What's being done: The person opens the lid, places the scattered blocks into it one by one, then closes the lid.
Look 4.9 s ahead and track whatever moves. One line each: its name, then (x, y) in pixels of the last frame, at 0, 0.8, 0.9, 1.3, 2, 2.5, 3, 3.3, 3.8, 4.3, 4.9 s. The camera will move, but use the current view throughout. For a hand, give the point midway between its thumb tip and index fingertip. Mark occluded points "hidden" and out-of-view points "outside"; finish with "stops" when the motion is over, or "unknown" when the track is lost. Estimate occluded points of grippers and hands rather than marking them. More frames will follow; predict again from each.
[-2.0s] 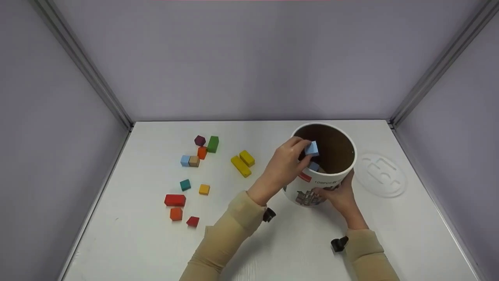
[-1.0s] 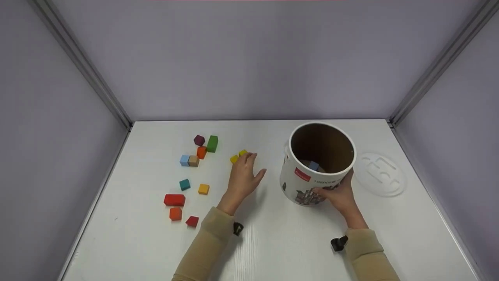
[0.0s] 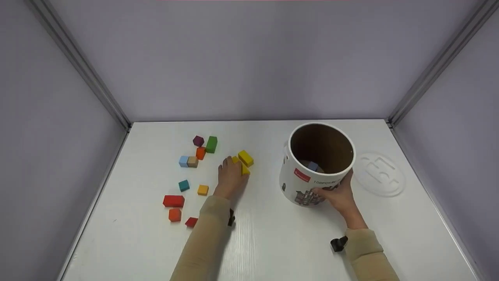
long yellow block: (242, 166) (247, 177) (248, 178) (249, 183) (256, 164) (276, 145) (302, 144) (310, 145) (314, 167) hidden hidden
left hand: (242, 170) (244, 178) (245, 179) (246, 185) (258, 168) (278, 151) (303, 151) (312, 152) (302, 146) (267, 147) (252, 164)

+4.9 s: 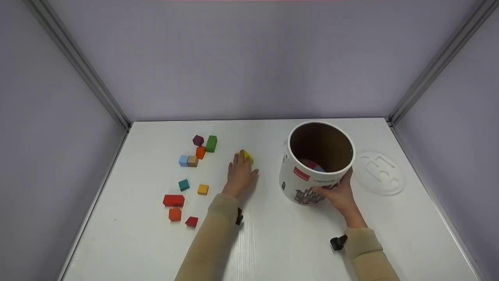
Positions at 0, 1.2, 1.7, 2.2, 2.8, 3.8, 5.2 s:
short yellow block: (247, 156) (248, 167) (249, 170) (254, 166) (270, 149) (311, 141) (309, 164)
left hand: (251, 163) (245, 169) (246, 167) (252, 165) (271, 149) (311, 143) (236, 188)

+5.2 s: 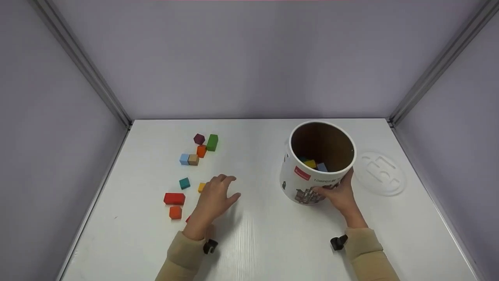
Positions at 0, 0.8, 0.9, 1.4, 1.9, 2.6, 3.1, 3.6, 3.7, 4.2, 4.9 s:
plain wooden block: hidden (212, 225) (212, 225) (213, 227) (217, 225) (219, 216) (233, 195) (258, 171) (266, 166) (292, 146) (310, 138)
left hand: (237, 187) (217, 227) (216, 231) (214, 236) (217, 229) (221, 215) (235, 194) (261, 169) (268, 164) (294, 143) (312, 136)

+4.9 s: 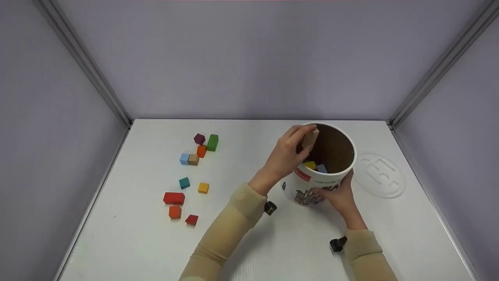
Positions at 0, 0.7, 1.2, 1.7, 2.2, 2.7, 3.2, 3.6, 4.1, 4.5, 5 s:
small red wedge block: (192, 220) (192, 220) (192, 220) (192, 220) (192, 220) (192, 220) (194, 220) (195, 219) (199, 213) (207, 197) (225, 178)
left hand: (313, 137) (297, 154) (262, 172) (227, 182) (211, 201) (199, 216) (197, 223) (198, 224) (202, 216) (207, 200) (224, 182)

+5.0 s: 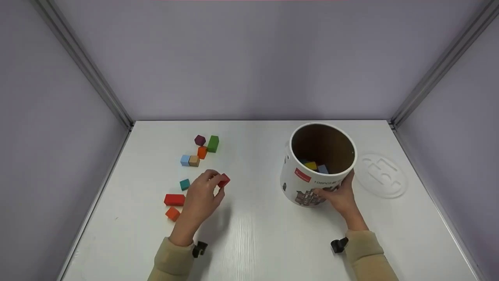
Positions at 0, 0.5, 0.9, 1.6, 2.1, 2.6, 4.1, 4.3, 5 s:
small red wedge block: (224, 180) (252, 164) (282, 158) (300, 151) (306, 160) hidden hidden hidden hidden
left hand: (224, 184) (253, 168) (282, 162) (300, 153) (304, 151) (289, 156) (213, 186) (213, 189) (210, 191)

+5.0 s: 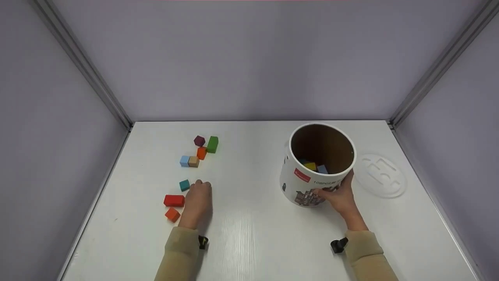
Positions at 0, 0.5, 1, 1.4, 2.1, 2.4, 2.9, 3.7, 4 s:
golden yellow cube: hidden (209, 188) (222, 179) (238, 168) (284, 156) (300, 154) (310, 151) hidden hidden
left hand: (210, 191) (210, 188) (222, 176) (240, 167) (287, 155) (301, 154) (311, 151) (284, 157) (265, 161)

